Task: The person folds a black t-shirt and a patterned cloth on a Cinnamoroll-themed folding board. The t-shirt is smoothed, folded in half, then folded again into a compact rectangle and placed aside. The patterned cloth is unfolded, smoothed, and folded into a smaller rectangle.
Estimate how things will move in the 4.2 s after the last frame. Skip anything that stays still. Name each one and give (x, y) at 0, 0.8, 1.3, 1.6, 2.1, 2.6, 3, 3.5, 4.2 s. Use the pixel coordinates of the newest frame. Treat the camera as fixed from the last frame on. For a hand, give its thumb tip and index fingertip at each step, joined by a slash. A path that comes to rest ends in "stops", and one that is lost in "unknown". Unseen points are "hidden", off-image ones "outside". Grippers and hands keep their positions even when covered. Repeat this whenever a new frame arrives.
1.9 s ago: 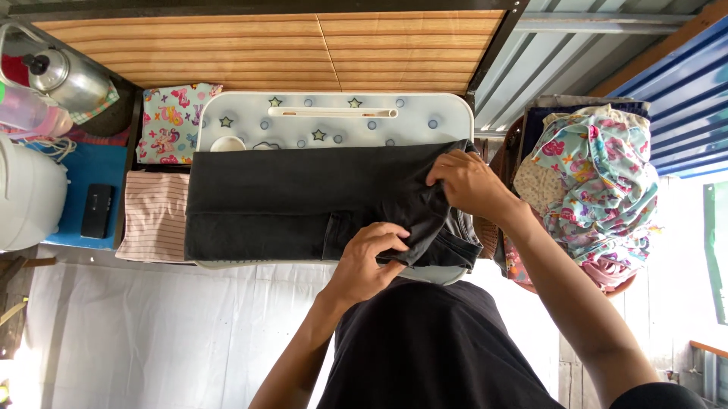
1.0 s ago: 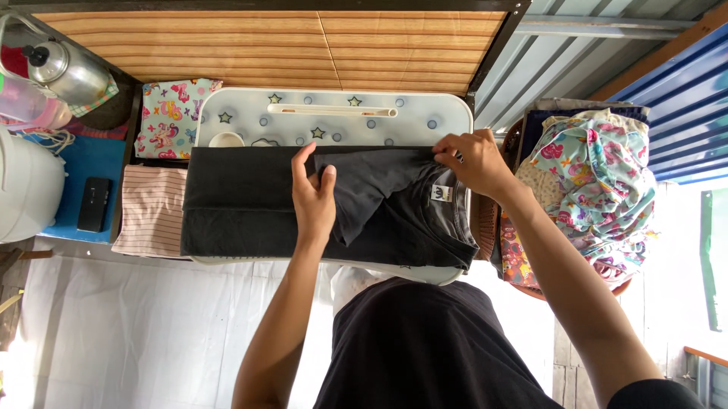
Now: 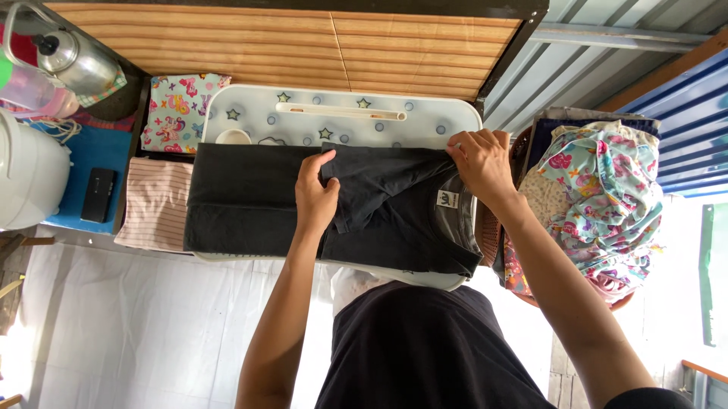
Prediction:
left hand: (334, 183)/(336, 152) (329, 215)/(329, 215) (330, 221)/(322, 219) (328, 226)/(318, 211) (327, 235)/(310, 207) (321, 219)/(324, 218) (329, 224)/(316, 213) (382, 184)/(370, 158) (374, 185)/(366, 158)
right hand: (447, 147)/(450, 141) (381, 169)/(357, 160) (357, 183)/(349, 162) (336, 173)/(326, 161) (344, 171)/(332, 156) (348, 185)/(337, 166) (351, 190)/(348, 164) (447, 153)/(463, 156) (389, 189)/(400, 153)

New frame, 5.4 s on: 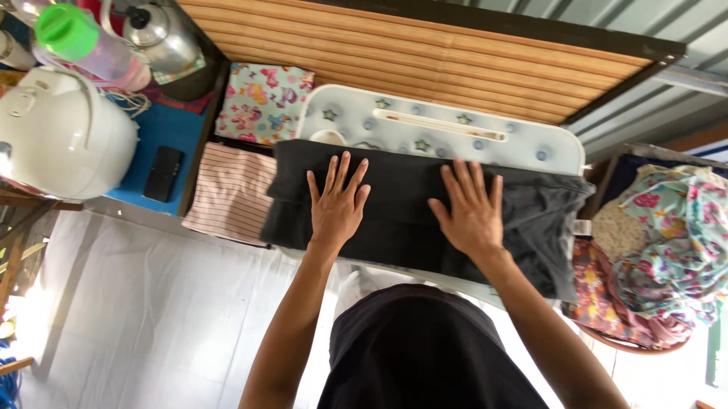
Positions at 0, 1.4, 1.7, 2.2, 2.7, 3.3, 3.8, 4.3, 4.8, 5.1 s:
black t-shirt: (419, 214) (397, 218) (396, 216) (391, 212) (386, 210) (376, 209) (373, 211) stops
left hand: (367, 187)/(365, 161) (306, 181)/(304, 172) (289, 162)/(297, 165) (278, 201)/(283, 166) (266, 215)/(267, 160) (254, 215)/(252, 159) (243, 214)/(238, 154) (238, 211)/(233, 153) (241, 211)/(237, 153) (246, 211)/(244, 151)
right hand: (432, 203)/(444, 169) (272, 153)/(282, 153) (270, 182)/(267, 164) (298, 201)/(307, 167) (311, 195)/(299, 160) (284, 248)/(278, 199) (269, 245)/(267, 195) (285, 220)/(273, 188) (289, 187)/(284, 169) (282, 229)/(279, 222)

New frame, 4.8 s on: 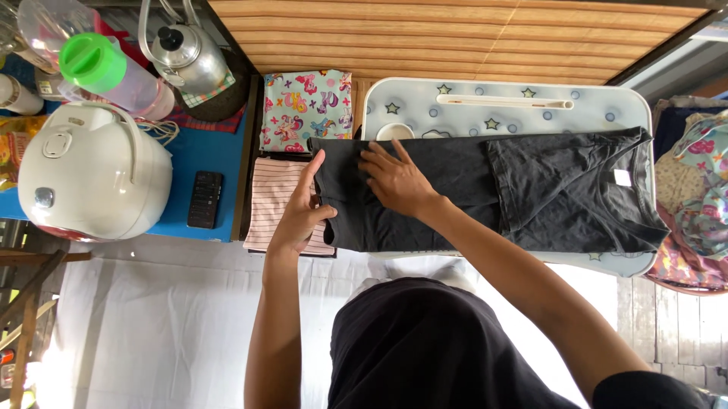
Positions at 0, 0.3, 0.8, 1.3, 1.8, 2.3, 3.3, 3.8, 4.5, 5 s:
black t-shirt: (483, 194) (487, 193) (503, 192) (503, 191) (502, 189) (477, 192) (499, 193) (514, 182) (539, 188) (549, 186)
left hand: (333, 214)/(320, 153) (342, 213)/(333, 148) (403, 210)/(401, 151) (389, 174)/(381, 148) (367, 179)/(351, 182) (344, 186)/(343, 184) (441, 207)/(419, 161) (432, 171)/(423, 150) (511, 175)/(498, 145) (505, 160)/(491, 132)
right hand: (368, 182)/(361, 165) (376, 226)/(372, 219) (411, 155)/(406, 143) (400, 193)/(397, 163) (381, 179)/(390, 145) (353, 182)/(362, 147) (423, 155)/(414, 158) (530, 134)/(495, 146) (607, 154)/(576, 159) (604, 179)/(629, 137)

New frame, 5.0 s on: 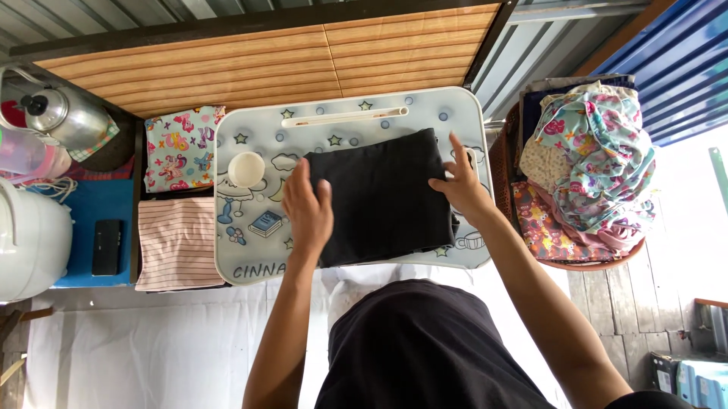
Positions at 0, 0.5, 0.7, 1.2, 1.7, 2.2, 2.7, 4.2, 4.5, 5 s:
black t-shirt: (379, 198) (379, 200) (377, 197) (379, 202) (365, 193) (357, 195) (339, 208) (318, 188) (311, 187) (288, 190)
left hand: (325, 182)/(307, 159) (347, 174)/(337, 154) (351, 174)/(335, 156) (361, 218)/(345, 190) (340, 195)/(327, 177) (343, 210)/(330, 205) (326, 184)/(312, 170) (319, 204)/(312, 181) (309, 208)/(298, 186) (287, 210)/(275, 191)
right hand: (433, 182)/(451, 138) (392, 193)/(400, 160) (395, 193)/(406, 158) (394, 210)/(401, 173) (385, 183)/(384, 146) (359, 188)/(366, 155) (341, 185)/(347, 154) (332, 210)/(336, 180) (327, 212)/(327, 182) (309, 210)/(304, 180)

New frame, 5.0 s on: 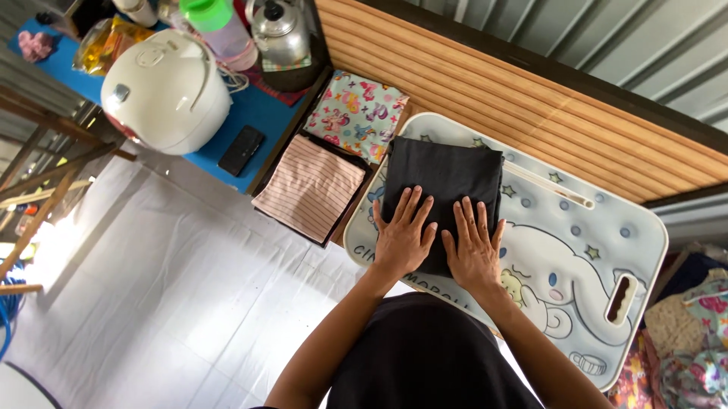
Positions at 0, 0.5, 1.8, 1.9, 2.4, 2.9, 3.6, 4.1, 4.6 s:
black t-shirt: (441, 204) (442, 206) (442, 209) (444, 210) (456, 216) (457, 215) (450, 218) (465, 230) (455, 245)
left hand: (434, 222)/(431, 199) (435, 224)/(431, 201) (435, 227)/(433, 204) (437, 227)/(436, 203) (437, 225)/(435, 184) (445, 239)/(437, 204) (399, 210)/(380, 204) (413, 222)/(391, 194) (396, 254)/(392, 221)
right hand: (445, 231)/(458, 204) (444, 234)/(456, 206) (446, 236)/(459, 209) (446, 236)/(461, 209) (452, 255)/(464, 238) (467, 220)/(479, 192) (502, 228)/(522, 226) (510, 251)/(530, 201) (514, 252)/(502, 209)

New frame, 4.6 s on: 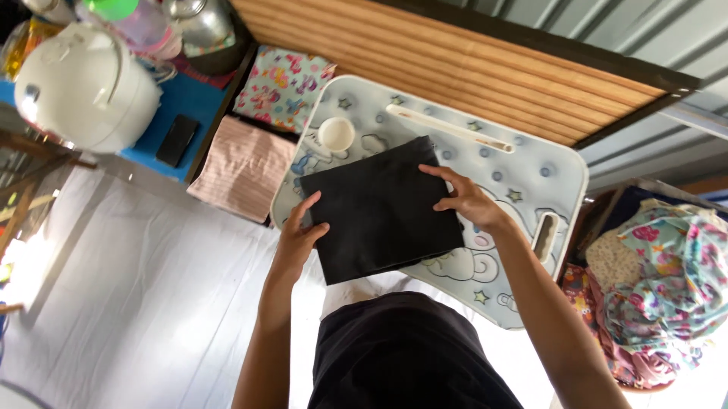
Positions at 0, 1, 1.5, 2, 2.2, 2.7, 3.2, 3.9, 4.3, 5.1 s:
black t-shirt: (382, 210) (222, 169) (230, 175) (241, 181) (246, 180) (232, 165) stops
light blue pony-patterned cloth: (668, 278) (668, 278) (668, 278) (668, 278) (668, 278) (668, 278) (668, 278) (668, 278) (654, 272) (660, 281)
left hand: (325, 227)/(318, 195) (213, 217)/(188, 198) (216, 218)/(193, 200) (251, 217)/(218, 184) (256, 218)/(219, 187) (241, 197)/(210, 174) (302, 178)/(295, 144) (473, 263)/(487, 231) (554, 279)/(564, 252) (571, 282)/(588, 262)
right hand: (438, 209)/(423, 169) (250, 141)/(220, 126) (273, 143)/(242, 133) (227, 168)/(229, 148) (228, 173)/(224, 149) (226, 154)/(219, 124) (345, 184)/(348, 151) (507, 277)/(528, 256) (611, 296)/(621, 289) (663, 302)/(646, 303)

